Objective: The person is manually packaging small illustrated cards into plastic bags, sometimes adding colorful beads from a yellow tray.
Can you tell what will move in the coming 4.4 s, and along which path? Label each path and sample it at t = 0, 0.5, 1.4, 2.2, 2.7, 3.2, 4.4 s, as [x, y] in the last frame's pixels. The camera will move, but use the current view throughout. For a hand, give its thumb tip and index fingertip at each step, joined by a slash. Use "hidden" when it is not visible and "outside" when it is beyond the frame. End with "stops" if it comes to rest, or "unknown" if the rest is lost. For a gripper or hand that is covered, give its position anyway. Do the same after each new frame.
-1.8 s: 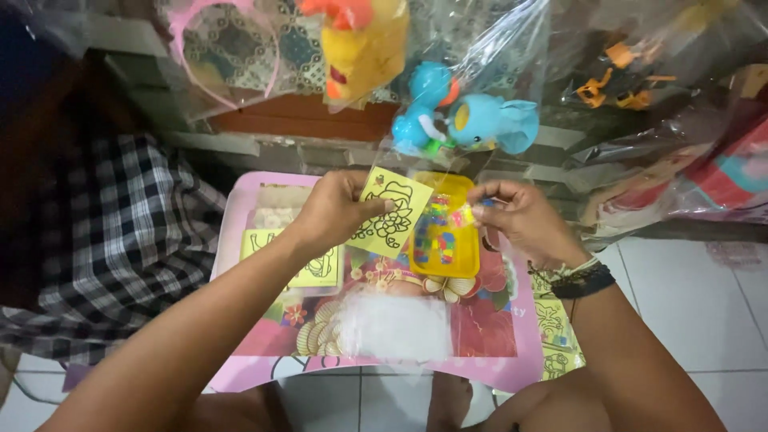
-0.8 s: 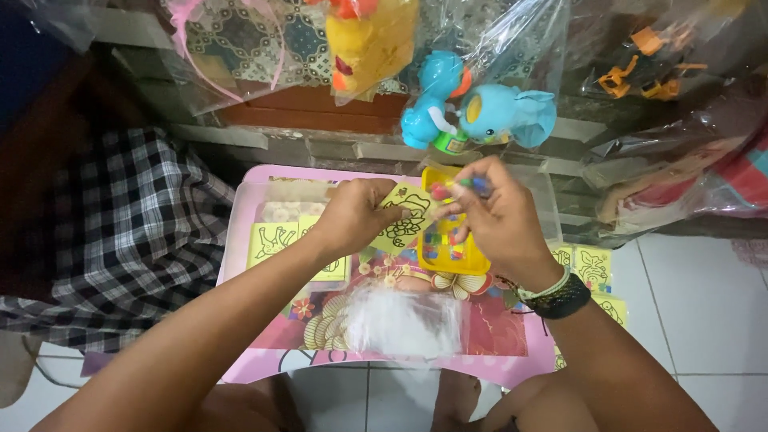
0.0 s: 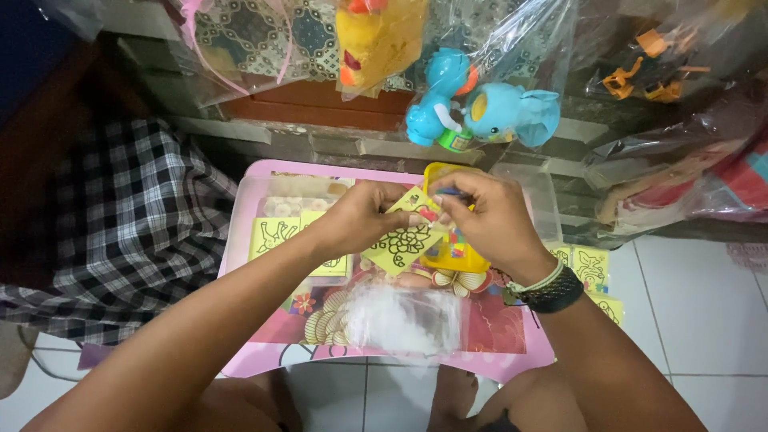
yellow card with flower drawing: [403, 234] [403, 225] [402, 203] [336, 167] [346, 169] [396, 193] [407, 219]
clear plastic bag: [412, 220] [412, 212] [407, 192] [343, 145] [356, 147] [408, 179] [415, 207]
small packet of colorful beads: [437, 206] [430, 202] [406, 228] [339, 203] [348, 202] [396, 215] [416, 242]
left hand: [414, 221]/[416, 218] [404, 189]/[413, 201] [395, 204]/[403, 203] [328, 172]/[335, 165] [336, 175]/[344, 168] [383, 197]/[391, 191] [406, 222]/[410, 218]
right hand: [441, 201]/[434, 188] [446, 183]/[437, 175] [437, 177]/[431, 178] [420, 222]/[400, 213] [434, 188]/[427, 198] [457, 204]/[457, 202] [434, 202]/[429, 200]

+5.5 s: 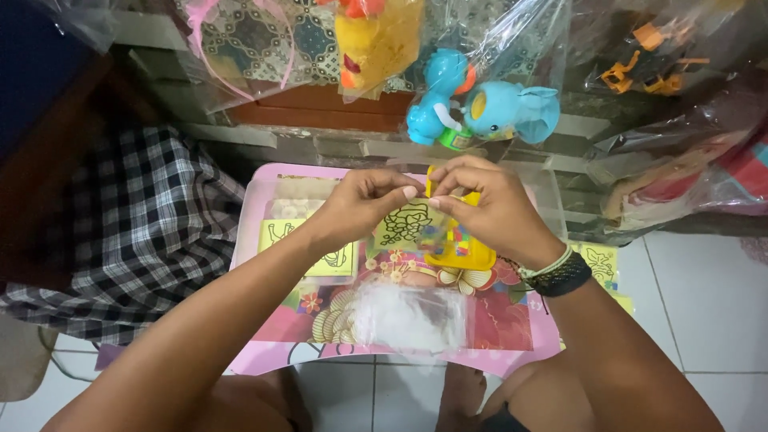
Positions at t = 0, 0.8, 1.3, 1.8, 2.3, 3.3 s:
yellow card with flower drawing: [404, 221] [413, 215] [418, 211] [413, 204] [411, 203] [419, 207]
clear plastic bag: [412, 211] [415, 198] [422, 188] [414, 180] [412, 187] [420, 202]
small packet of colorful beads: [432, 234] [436, 231] [439, 230] [434, 218] [431, 218] [440, 220]
left hand: [409, 193]/[419, 190] [402, 178]/[413, 178] [406, 179]/[395, 106] [400, 185]/[411, 162] [402, 188]/[414, 165] [400, 192]/[395, 194]
right hand: [435, 202]/[433, 200] [443, 181]/[441, 189] [455, 160]/[445, 173] [458, 169]/[481, 131] [442, 192]/[443, 166] [457, 188]/[457, 184]

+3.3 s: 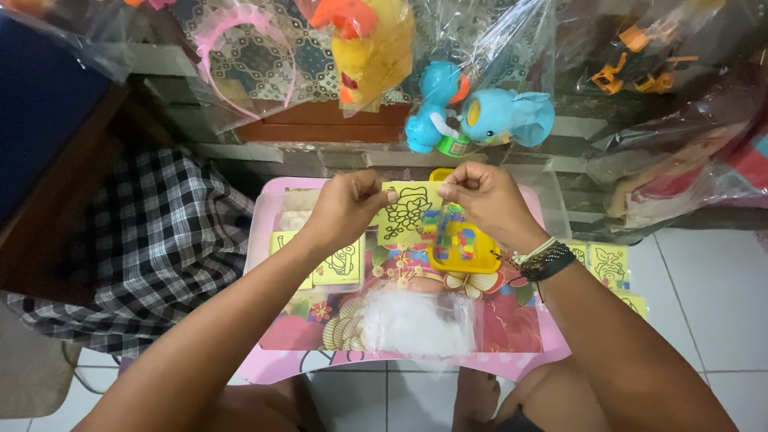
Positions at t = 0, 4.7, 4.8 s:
yellow card with flower drawing: [409, 212] [589, 269] [589, 269]
left hand: [390, 199]/[385, 202] [314, 225]/[316, 210] [311, 227]/[314, 213]

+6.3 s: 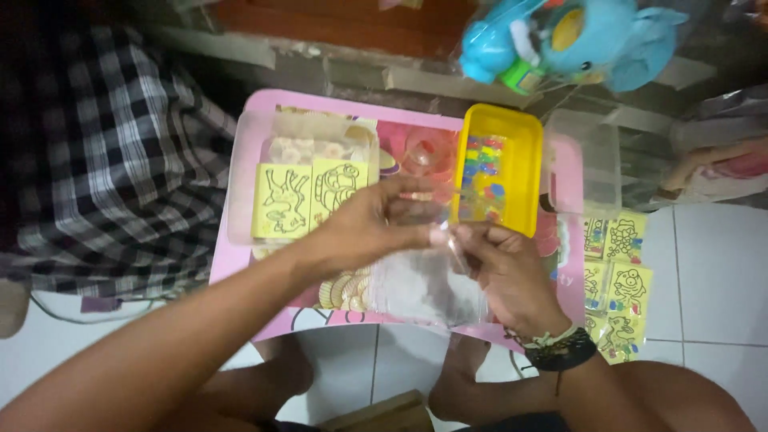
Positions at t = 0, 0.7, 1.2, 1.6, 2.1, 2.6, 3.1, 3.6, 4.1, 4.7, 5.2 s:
yellow card with car drawing: [337, 192] [337, 192] [337, 192] [337, 192] [337, 192] [337, 192] [337, 192] [337, 192] [343, 199] [445, 182] [644, 105]
clear plastic bag: [442, 230] [448, 242] [431, 260] [450, 224] [421, 226] [365, 71] [355, 62] [353, 61] [356, 56] [369, 43] [469, 155]
left hand: [433, 234]/[426, 186] [431, 239]/[439, 224] [458, 223]/[479, 238] [448, 243]/[453, 203] [412, 216]/[427, 211] [326, 114]/[333, 110] [317, 107]/[329, 101] [314, 109]/[324, 106] [317, 110]/[323, 105] [334, 112]/[341, 98] [442, 179]/[457, 168]
right hand: [460, 229]/[455, 234] [466, 244]/[498, 201] [487, 245]/[492, 244] [483, 277]/[497, 199] [472, 206]/[490, 166] [356, 193]/[355, 146] [360, 192]/[366, 159] [365, 176]/[365, 157] [352, 166]/[353, 161] [505, 138]/[504, 135] [682, 121]/[722, 123]

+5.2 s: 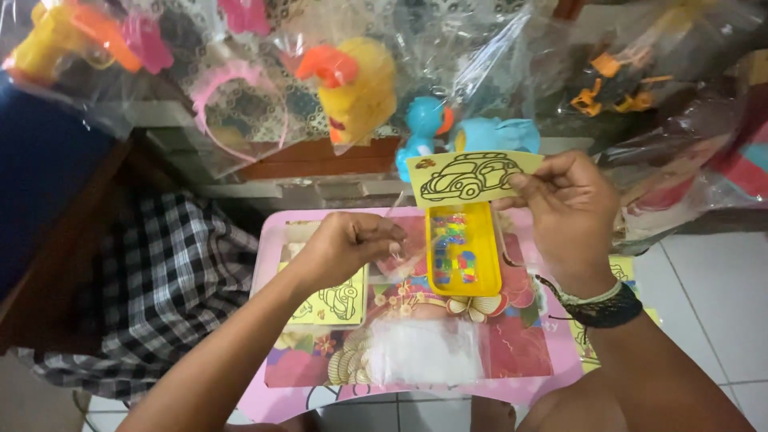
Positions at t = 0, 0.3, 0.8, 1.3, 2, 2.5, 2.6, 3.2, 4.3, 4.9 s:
yellow card with car drawing: [473, 178] [455, 192] [449, 208] [442, 207] [431, 222] [407, 244] [393, 257] [393, 263] [348, 245] [369, 249]
clear plastic bag: [406, 230] [409, 236] [406, 240] [403, 240] [413, 237] [411, 239] [402, 244] [400, 248] [355, 219] [376, 230]
small packet of colorful beads: hidden hidden hidden hidden hidden hidden hidden hidden [440, 266] [437, 244]
left hand: [391, 250]/[400, 241] [397, 254]/[411, 239] [395, 253]/[406, 238] [389, 251]/[398, 238] [395, 249]/[402, 242] [399, 249]/[401, 250] [394, 247]/[399, 244] [378, 266]/[384, 262] [337, 251]/[341, 247] [358, 259]/[360, 248]
right hand: [519, 180]/[537, 177] [499, 183]/[512, 177] [490, 197]/[496, 194] [479, 193]/[484, 192] [466, 209]/[467, 209] [434, 225]/[432, 220] [420, 241]/[419, 233] [412, 241]/[411, 232] [450, 262]/[447, 260] [451, 239]/[447, 233]

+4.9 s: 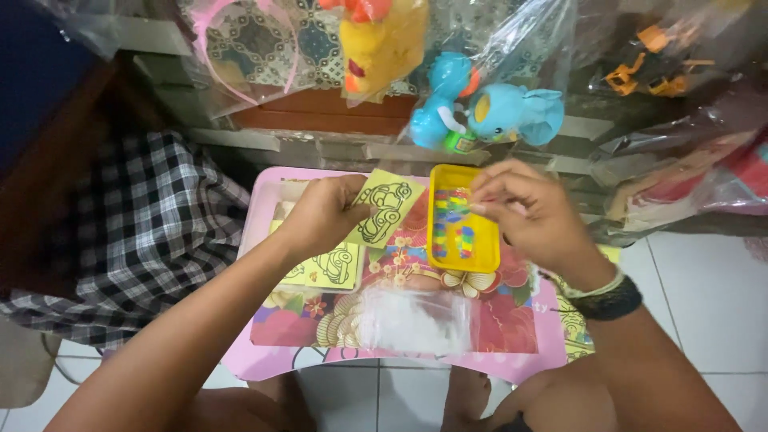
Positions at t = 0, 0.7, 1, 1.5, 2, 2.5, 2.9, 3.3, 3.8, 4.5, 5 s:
yellow card with car drawing: [384, 208] [400, 220] [401, 227] [400, 223] [362, 176] [344, 168] [328, 162] [342, 160] [362, 177] [393, 209] [402, 218]
clear plastic bag: [394, 188] [416, 209] [415, 212] [412, 206] [371, 152] [353, 145] [337, 138] [354, 135] [375, 154] [408, 190] [413, 206]
small packet of colorful beads: [458, 212] [449, 199] [422, 214] [406, 225] [357, 200] [337, 191] [323, 190] [332, 188] [353, 199] [384, 229] [392, 237]
left hand: [370, 216]/[373, 205] [388, 227]/[383, 224] [394, 234]/[391, 229] [391, 231]/[396, 217] [349, 187]/[352, 183] [330, 178]/[333, 168] [318, 171]/[321, 164] [328, 169]/[333, 163] [342, 188]/[342, 183] [370, 218]/[374, 213] [381, 225]/[385, 218]
right hand: [475, 210]/[472, 203] [456, 193]/[451, 188] [440, 197]/[436, 183] [432, 199]/[424, 193] [455, 168]/[452, 154] [404, 197]/[402, 196] [399, 200]/[395, 195] [405, 190]/[403, 184] [431, 182]/[431, 177] [444, 172]/[438, 175] [434, 188]/[424, 191]

